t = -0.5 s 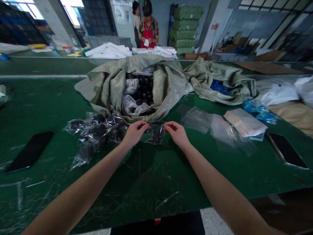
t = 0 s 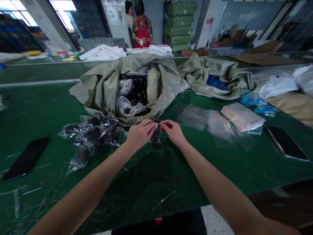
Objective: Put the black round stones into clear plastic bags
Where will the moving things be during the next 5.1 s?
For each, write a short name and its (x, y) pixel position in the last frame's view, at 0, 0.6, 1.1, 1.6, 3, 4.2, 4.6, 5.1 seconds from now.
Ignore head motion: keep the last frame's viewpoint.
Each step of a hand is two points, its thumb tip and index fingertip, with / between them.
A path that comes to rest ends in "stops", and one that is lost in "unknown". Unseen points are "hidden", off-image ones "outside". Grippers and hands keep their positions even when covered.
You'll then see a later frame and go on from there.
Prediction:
left hand: (154, 127)/(156, 125) (159, 125)/(159, 125) (157, 122)/(158, 122) (161, 125)/(163, 122) (151, 125)/(150, 125) (146, 128)/(150, 128) (146, 128)/(150, 128) (147, 126)/(148, 123)
right hand: (160, 124)/(159, 125) (162, 126)/(158, 126) (162, 126)/(158, 127) (163, 126)/(159, 125) (165, 120)/(165, 121) (166, 125)/(165, 124) stops

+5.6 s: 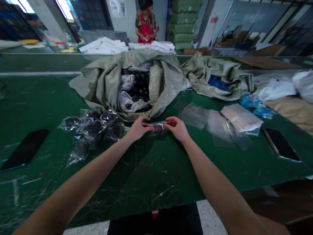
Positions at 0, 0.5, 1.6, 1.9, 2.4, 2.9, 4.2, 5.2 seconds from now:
black stone in clear plastic bag: (158, 129) (159, 127) (109, 141) stops
black round stone: hidden hidden hidden (148, 106) (144, 100) (154, 130) (152, 133) (152, 133)
clear plastic bag: hidden hidden (190, 113) (190, 113) (193, 113) (182, 109) (147, 108) (141, 96)
left hand: (155, 128)/(151, 121) (154, 125)/(152, 125) (133, 129)/(130, 129) (147, 110)/(149, 105) (144, 100)/(144, 96) (156, 134)/(159, 126) (138, 103)/(138, 106) (136, 103)/(134, 113)
right hand: (164, 126)/(166, 120) (161, 123)/(163, 126) (188, 118)/(189, 115) (188, 121)/(187, 121) (192, 117)/(189, 120) (186, 113)/(180, 111) (150, 104)/(149, 103) (149, 98)/(147, 98)

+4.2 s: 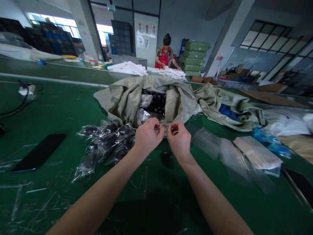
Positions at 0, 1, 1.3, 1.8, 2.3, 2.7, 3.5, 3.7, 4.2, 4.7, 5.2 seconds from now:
black round stone: (166, 157) (166, 157) (166, 157) (169, 154) (178, 146) (178, 140) (173, 150) (180, 145) (177, 143) (179, 140) (181, 142)
clear plastic bag: (165, 130) (166, 121) (166, 129) (157, 137) (163, 143) (164, 142) (163, 140) (164, 144) (165, 143) (168, 144) (168, 142)
left hand: (161, 126)/(160, 129) (164, 129)/(162, 138) (160, 129)/(157, 136) (158, 130)/(155, 136) (169, 136)/(162, 141) (172, 136)/(165, 140) (168, 132)/(165, 138) (168, 136)/(166, 136) (171, 137)/(170, 135) (168, 135)/(167, 136) (168, 132)/(167, 135)
right hand: (171, 128)/(170, 127) (177, 126)/(176, 126) (176, 128)/(174, 125) (168, 156)/(167, 145) (176, 159)/(179, 138) (176, 148)/(179, 134) (171, 160)/(170, 144) (180, 153)/(182, 139) (167, 142)/(169, 143) (175, 138)/(175, 135) (176, 138)/(173, 138)

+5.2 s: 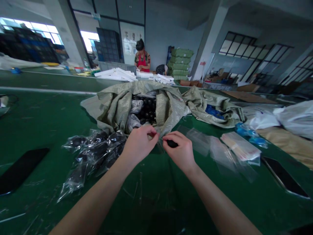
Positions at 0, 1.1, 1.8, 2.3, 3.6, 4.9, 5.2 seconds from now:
black round stone: (172, 143) (174, 137) (173, 132) (165, 141) (154, 150) (168, 153) (166, 157)
clear plastic bag: (159, 144) (164, 141) (164, 143) (162, 145) (159, 143) (126, 187) (104, 184)
left hand: (158, 135)/(158, 137) (155, 140)/(162, 141) (157, 142)/(163, 139) (157, 142)/(163, 143) (154, 140)/(161, 138) (132, 197)/(129, 190) (138, 185)/(140, 181)
right hand: (166, 140)/(163, 140) (169, 137)/(169, 136) (175, 136)/(169, 129) (168, 146)/(163, 138) (164, 156)/(162, 142) (164, 158)/(165, 149) (182, 141)/(185, 139)

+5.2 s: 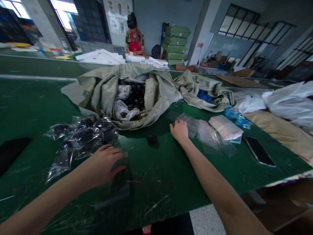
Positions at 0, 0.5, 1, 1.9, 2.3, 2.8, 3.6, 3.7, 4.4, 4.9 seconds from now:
black round stone: (152, 139) (153, 138) (164, 129) hidden hidden hidden (151, 144) stops
clear plastic bag: (185, 123) (181, 120) (180, 123) (157, 135) (156, 130) (157, 124) (154, 122) (153, 122) (147, 126) (144, 106)
left hand: (124, 164)/(127, 162) (153, 145)/(155, 135) (166, 124)/(167, 125) (152, 122)/(149, 125) (156, 135)/(154, 139) (161, 127)/(160, 132) (157, 127)/(157, 129) (156, 126)/(157, 127) (148, 127)/(146, 118) (139, 112)/(138, 116)
right hand: (170, 125)/(174, 123) (180, 123)/(180, 126) (187, 114)/(180, 117) (164, 124)/(164, 125) (161, 128)/(159, 127) (162, 128)/(158, 128) (158, 131)/(154, 128) (155, 134)/(150, 131) (153, 126)/(150, 128) (148, 114)/(154, 108)

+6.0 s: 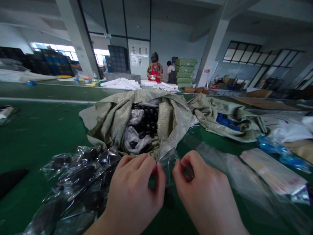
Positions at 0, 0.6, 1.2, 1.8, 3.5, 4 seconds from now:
black round stone: (168, 193) (168, 193) (168, 193) (168, 193) (171, 164) (161, 175)
clear plastic bag: (168, 163) (173, 175) (175, 197) (154, 192) (145, 186) (139, 198)
left hand: (157, 165)/(156, 180) (161, 177)/(174, 171) (154, 200)/(167, 197) (149, 185)/(155, 192) (147, 176)/(147, 181) (151, 181)/(151, 185)
right hand: (183, 162)/(184, 170) (181, 170)/(182, 175) (178, 181)/(175, 182) (163, 178)/(164, 179) (176, 174)/(175, 161) (164, 183)/(161, 173)

